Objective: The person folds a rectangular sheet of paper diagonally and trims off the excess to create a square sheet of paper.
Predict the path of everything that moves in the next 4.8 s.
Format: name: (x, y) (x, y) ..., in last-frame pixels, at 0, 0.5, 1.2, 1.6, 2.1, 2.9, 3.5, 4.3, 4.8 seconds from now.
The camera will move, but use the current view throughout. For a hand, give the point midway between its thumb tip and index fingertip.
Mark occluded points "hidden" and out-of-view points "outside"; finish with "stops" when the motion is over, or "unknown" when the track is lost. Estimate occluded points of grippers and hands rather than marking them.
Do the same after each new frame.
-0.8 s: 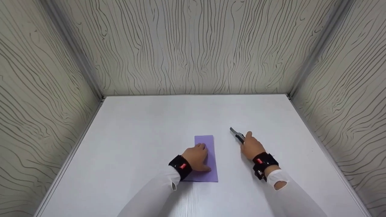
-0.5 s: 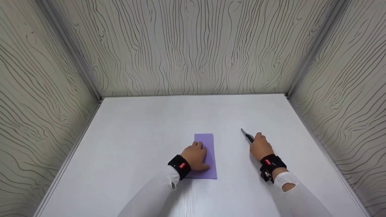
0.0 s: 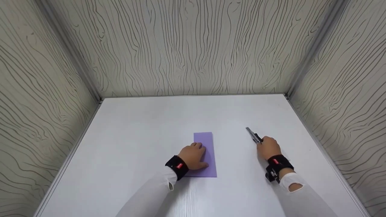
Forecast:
large purple paper sheet: (192, 173) (193, 162) (193, 162) (194, 162) (194, 161) (202, 158) stops
narrow purple paper strip: (207, 154) (205, 153) (205, 153) (205, 151) (205, 148) (224, 146) (231, 149) stops
left hand: (210, 162) (197, 169) (193, 176) (195, 175) (194, 175) (193, 175) (195, 172) (198, 169) (200, 165)
right hand: (265, 149) (268, 150) (241, 140) (211, 154) (206, 164) (223, 160) (232, 162) (227, 155) (219, 156)

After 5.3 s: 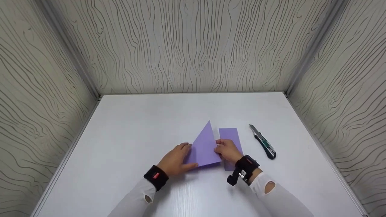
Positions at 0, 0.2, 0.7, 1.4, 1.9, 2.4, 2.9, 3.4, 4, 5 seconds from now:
large purple paper sheet: (204, 149) (204, 150) (202, 144) (204, 141) (196, 145) stops
left hand: (199, 158) (193, 149) (197, 149) (189, 145) (182, 148) (186, 154) (192, 153) (195, 157) (191, 160) (183, 167)
right hand: (219, 152) (219, 150) (219, 144) (228, 147) (222, 156) (219, 156) (220, 155) (202, 155) (203, 150) (213, 139)

